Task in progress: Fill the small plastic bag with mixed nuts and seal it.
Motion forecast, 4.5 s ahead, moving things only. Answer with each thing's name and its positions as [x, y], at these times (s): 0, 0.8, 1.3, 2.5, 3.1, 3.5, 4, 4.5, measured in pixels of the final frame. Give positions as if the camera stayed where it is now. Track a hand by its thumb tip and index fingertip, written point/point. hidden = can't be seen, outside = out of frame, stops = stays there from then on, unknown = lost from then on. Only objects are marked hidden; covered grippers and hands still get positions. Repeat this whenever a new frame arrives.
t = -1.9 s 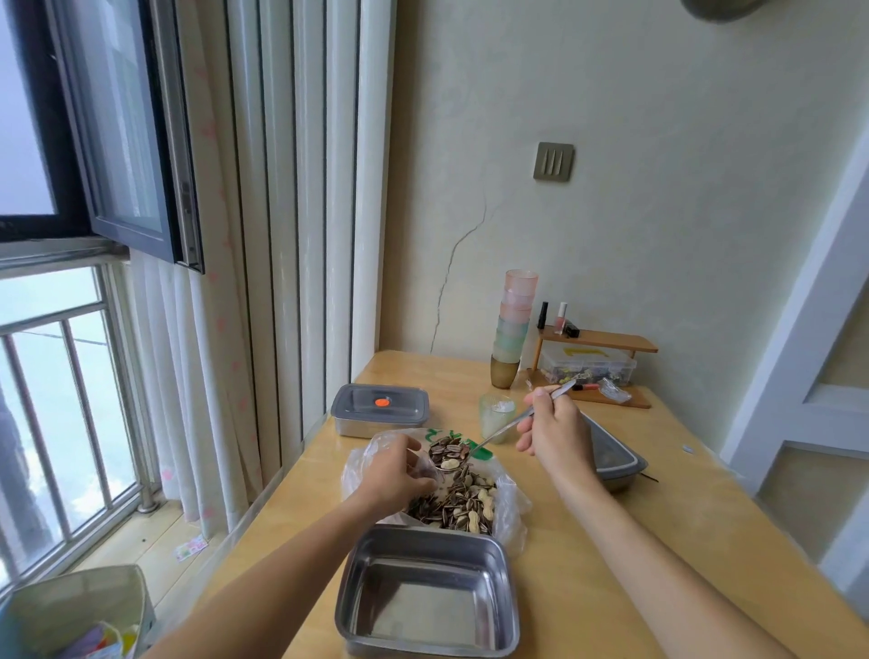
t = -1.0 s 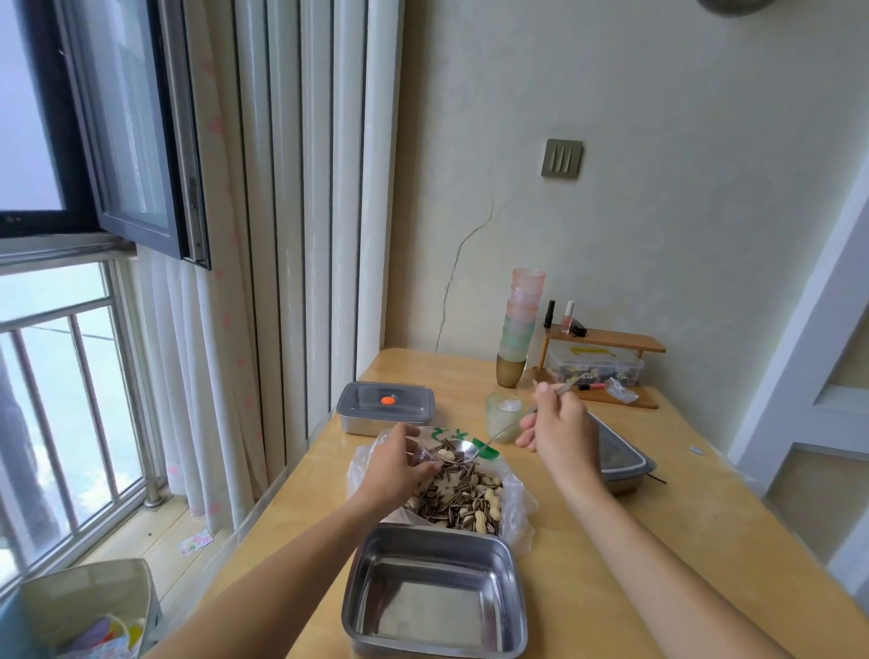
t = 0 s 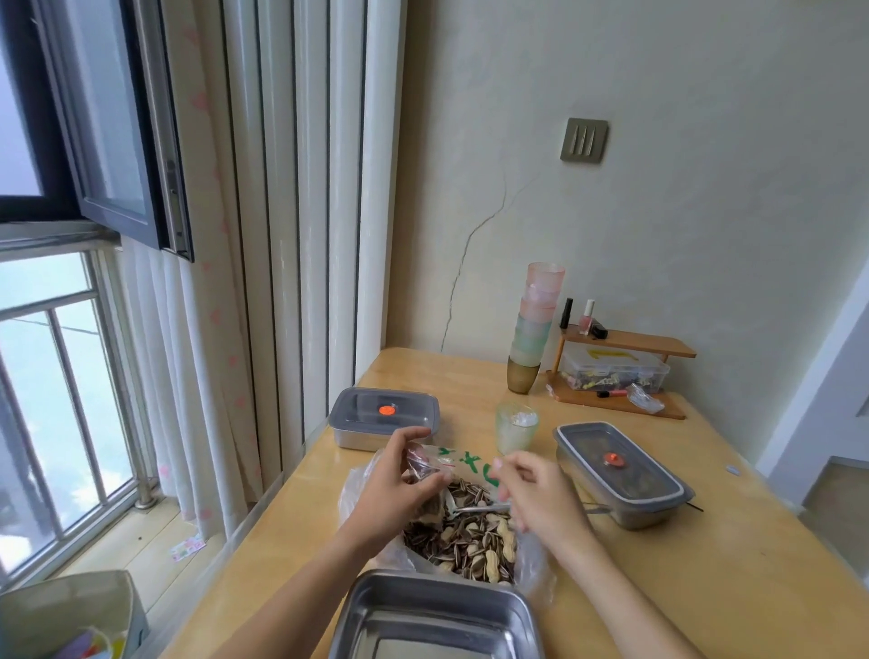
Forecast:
small clear zip bag with red strip: [428, 484] [443, 487] [447, 491] [438, 487] [438, 488] stops
left hand: [454, 475]/[435, 431] [457, 495]/[435, 431] [447, 488]/[439, 476] [442, 466]/[450, 462] stops
right hand: [499, 459]/[492, 480] [465, 468]/[470, 477] [468, 465]/[470, 475] [462, 468]/[462, 476] [460, 472]/[461, 477] [459, 474]/[456, 480] stops

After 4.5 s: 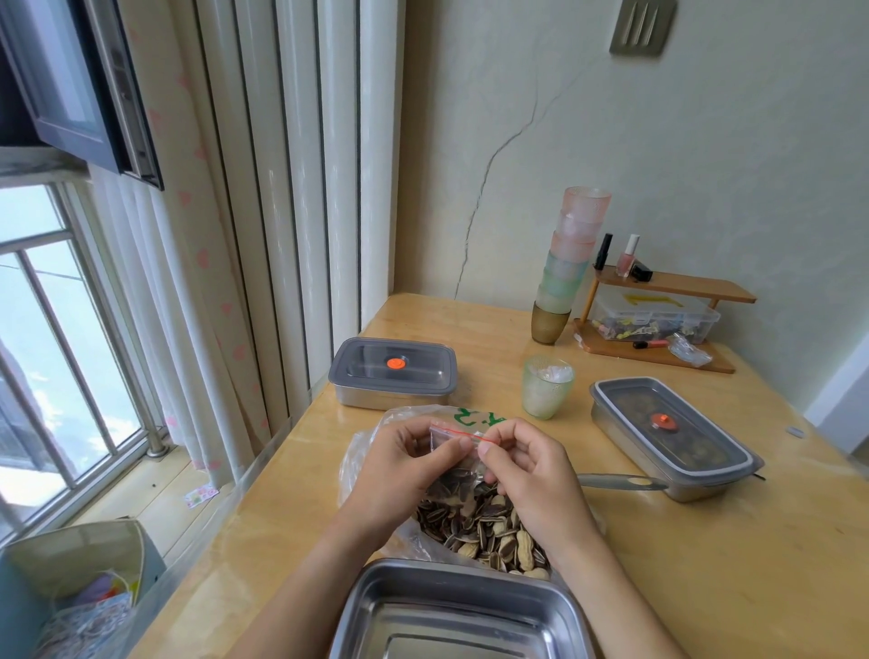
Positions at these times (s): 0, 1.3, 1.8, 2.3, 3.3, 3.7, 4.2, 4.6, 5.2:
small clear zip bag with red strip: [462, 466] [465, 472] [463, 472] [459, 462] [468, 459] [468, 455] [461, 461] [454, 505] [410, 614]
left hand: [465, 440]/[473, 436] [468, 444]/[465, 449] [460, 436]/[458, 443] [456, 432]/[461, 443] [460, 447]/[466, 430] [475, 478]/[468, 418] [460, 483]/[468, 429] [455, 549]/[447, 483] outside/[405, 577]
right hand: [479, 447]/[481, 454] [481, 445]/[482, 454] [482, 445]/[488, 456] [485, 442]/[478, 445] [490, 443]/[477, 426] [473, 466]/[477, 422] [464, 492]/[467, 431] [448, 554]/[461, 484] outside

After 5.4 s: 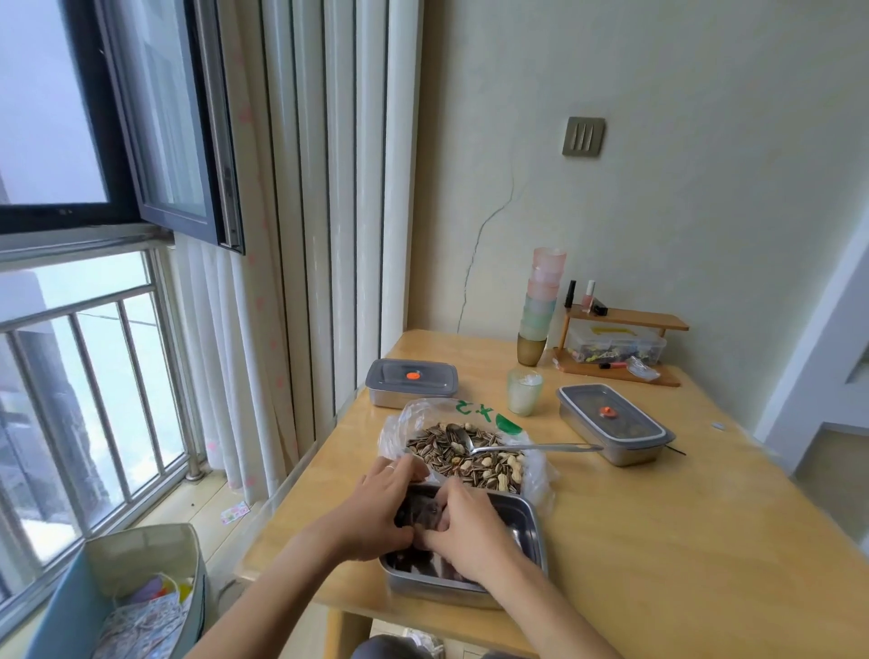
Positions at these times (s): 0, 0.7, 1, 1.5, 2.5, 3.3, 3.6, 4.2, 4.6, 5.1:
small clear zip bag with red strip: [531, 380] [531, 380] [531, 380] [524, 380] [534, 379] [475, 416] stops
left hand: [418, 529]/[426, 480] [418, 449]/[416, 447] [373, 432]/[373, 421] [393, 437]/[376, 408] [384, 437]/[380, 417] [464, 407]/[457, 400] [464, 432]/[463, 406] [460, 423]/[456, 407] [459, 410]/[454, 417] [459, 409]/[458, 408]
right hand: [418, 534]/[436, 500] [475, 447]/[481, 453] [544, 397]/[538, 400] [521, 380]/[537, 388] [551, 375]/[550, 369] [479, 411]/[478, 410] [488, 406]/[486, 411] [489, 409]/[493, 404] [490, 406]/[498, 397] [491, 405]/[498, 397]

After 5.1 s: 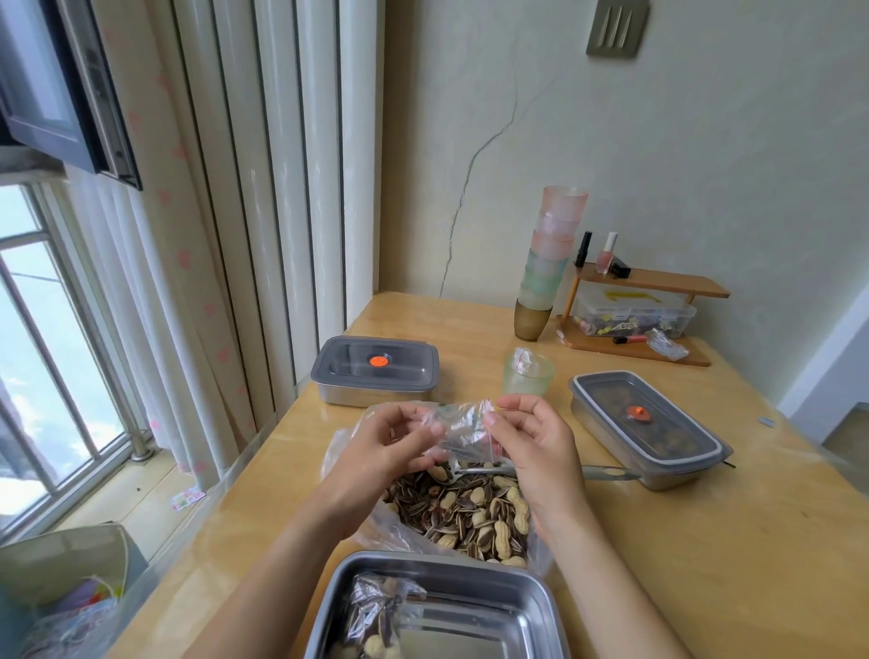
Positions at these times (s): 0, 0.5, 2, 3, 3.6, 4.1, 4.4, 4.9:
small clear zip bag with red strip: [460, 432] [456, 430] [454, 457] [450, 451] [447, 461] stops
left hand: [439, 428]/[437, 421] [430, 435]/[427, 412] [455, 441]/[446, 451] [443, 439]/[444, 450] [450, 440]/[445, 454] [443, 441]/[441, 457] [446, 461]/[431, 472] [429, 465]/[421, 470]
right hand: [486, 417]/[496, 405] [486, 419]/[486, 422] [460, 439]/[454, 442] [455, 440]/[457, 430] [457, 448]/[450, 453] [454, 448]/[452, 452] [462, 449]/[467, 454] [473, 456]/[459, 440]

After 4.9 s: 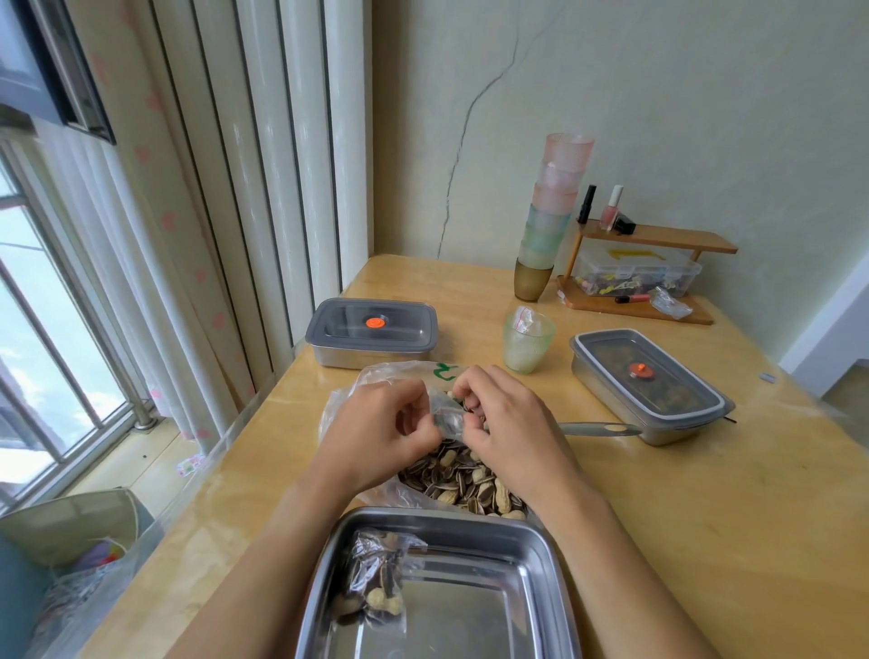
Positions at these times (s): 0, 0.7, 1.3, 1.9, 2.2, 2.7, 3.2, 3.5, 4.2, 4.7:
metal spoon: [566, 428] [566, 428] [566, 428] [566, 428] [566, 428] [567, 455] [572, 426] [573, 424] [579, 423] [626, 395]
small clear zip bag with red strip: [448, 419] [441, 407] [425, 415] [423, 415] [404, 406] [360, 413] [376, 402] [396, 391] [415, 408] [436, 419]
left hand: [428, 423]/[419, 428] [447, 429]/[446, 379] [445, 420]/[452, 389] [445, 433]/[447, 381] [427, 411]/[422, 390] [388, 411]/[376, 406] [392, 385]/[387, 384] [419, 368]/[417, 367] [440, 416]/[434, 382] [460, 436]/[437, 387]
right hand: [473, 414]/[458, 398] [463, 386]/[464, 391] [437, 398]/[419, 403] [456, 397]/[427, 393] [529, 386]/[521, 397] [604, 437]/[579, 435] [556, 361]/[559, 345] [571, 337]/[562, 362] [601, 368]/[578, 371] [634, 339]/[607, 347]

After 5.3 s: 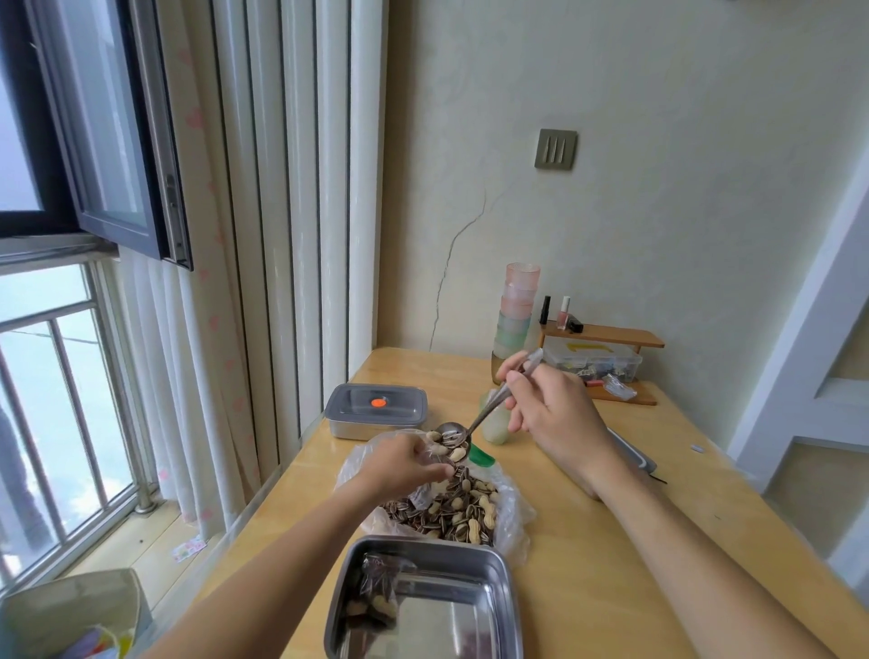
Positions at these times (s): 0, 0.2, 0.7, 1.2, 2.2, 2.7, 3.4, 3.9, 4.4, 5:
metal spoon: [489, 408] [477, 408] [458, 406] [460, 408] [498, 462] [497, 469] [497, 455] [498, 448] [526, 427] [467, 415]
left hand: [455, 469]/[422, 464] [455, 463]/[422, 458] [464, 455]/[429, 459] [459, 449]/[433, 459] [434, 455]/[408, 423] [441, 481]/[412, 451] [433, 464]/[408, 443] [434, 468]/[409, 444] [438, 471]/[415, 447] [439, 466]/[418, 442]
right hand: [517, 372]/[505, 391] [497, 379]/[492, 402] [468, 385]/[458, 388] [475, 387]/[468, 388] [546, 415]/[525, 451] [533, 422]/[526, 441] [535, 411]/[528, 431] [530, 422]/[519, 434] [567, 398]/[549, 409] [480, 386]/[476, 398]

